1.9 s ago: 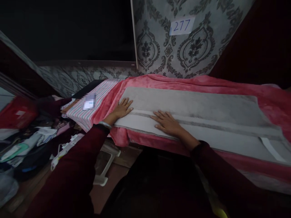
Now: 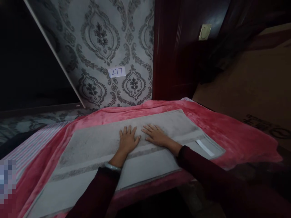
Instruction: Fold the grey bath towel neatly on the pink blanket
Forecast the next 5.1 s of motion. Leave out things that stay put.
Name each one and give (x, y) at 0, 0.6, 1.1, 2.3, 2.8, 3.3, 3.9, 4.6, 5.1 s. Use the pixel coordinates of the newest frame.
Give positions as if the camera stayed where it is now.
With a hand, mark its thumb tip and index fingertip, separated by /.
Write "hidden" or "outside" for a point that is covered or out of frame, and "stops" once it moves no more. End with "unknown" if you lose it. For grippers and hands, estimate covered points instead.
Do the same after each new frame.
left hand: (139, 137)/(135, 128) (137, 135)/(135, 127) (137, 135)/(135, 126) (141, 133)/(137, 125) (140, 132)/(136, 125) (168, 134)/(170, 133) (172, 112)/(167, 112) (165, 111)/(162, 112) (169, 118)/(168, 113)
right hand: (145, 138)/(142, 130) (165, 126)/(164, 120) (178, 124)/(177, 118) (200, 125)/(199, 125) (196, 132)/(194, 127) (195, 136)/(193, 133) stops

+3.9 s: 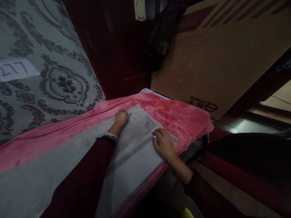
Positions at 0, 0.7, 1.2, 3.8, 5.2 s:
left hand: (129, 114)/(126, 115) (123, 114)/(121, 115) (126, 123)/(124, 116) outside (1, 190)/outside

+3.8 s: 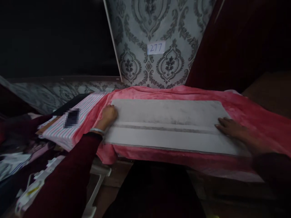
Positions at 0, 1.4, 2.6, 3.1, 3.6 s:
left hand: (117, 111)/(116, 109) (128, 102)/(126, 98) (121, 101)/(118, 97) (121, 109)/(122, 104) (106, 116)/(106, 113)

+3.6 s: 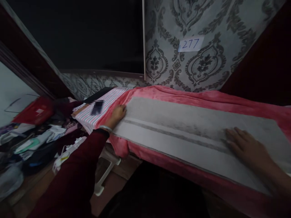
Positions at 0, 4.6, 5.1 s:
grey bath towel: (189, 130) (195, 133) (197, 134)
left hand: (125, 110)/(126, 107) (120, 119)/(116, 123) (119, 120)/(116, 123)

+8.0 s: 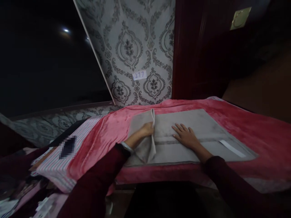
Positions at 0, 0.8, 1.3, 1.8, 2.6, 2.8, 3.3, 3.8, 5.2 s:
left hand: (154, 131)/(157, 128) (128, 136)/(128, 134) (134, 142)/(134, 137) (136, 144)/(135, 137) (138, 145)/(137, 138) (138, 145)/(137, 138) (138, 145)/(137, 138) (139, 145)/(138, 138) (159, 126)/(158, 120)
right hand: (173, 134)/(172, 127) (166, 132)/(165, 130) (163, 125)/(158, 118) (166, 129)/(164, 122) (169, 130)/(168, 122) (168, 131)/(169, 123) (170, 133)/(170, 125) (167, 135)/(166, 127) (159, 149)/(154, 141)

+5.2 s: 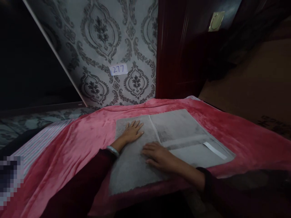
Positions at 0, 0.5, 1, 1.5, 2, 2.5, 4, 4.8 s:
left hand: (143, 132)/(143, 124) (151, 126)/(151, 119) (151, 125)/(152, 118) (133, 118)/(135, 118) (134, 125)/(138, 122) (133, 124)/(137, 122) (149, 124)/(151, 119) (153, 143)/(154, 133)
right hand: (146, 164)/(139, 154) (144, 162)/(138, 147) (149, 180)/(140, 162) (137, 147)/(131, 137) (134, 157)/(127, 145) (138, 201)/(126, 178) (147, 155)/(140, 142) (210, 133)/(209, 125)

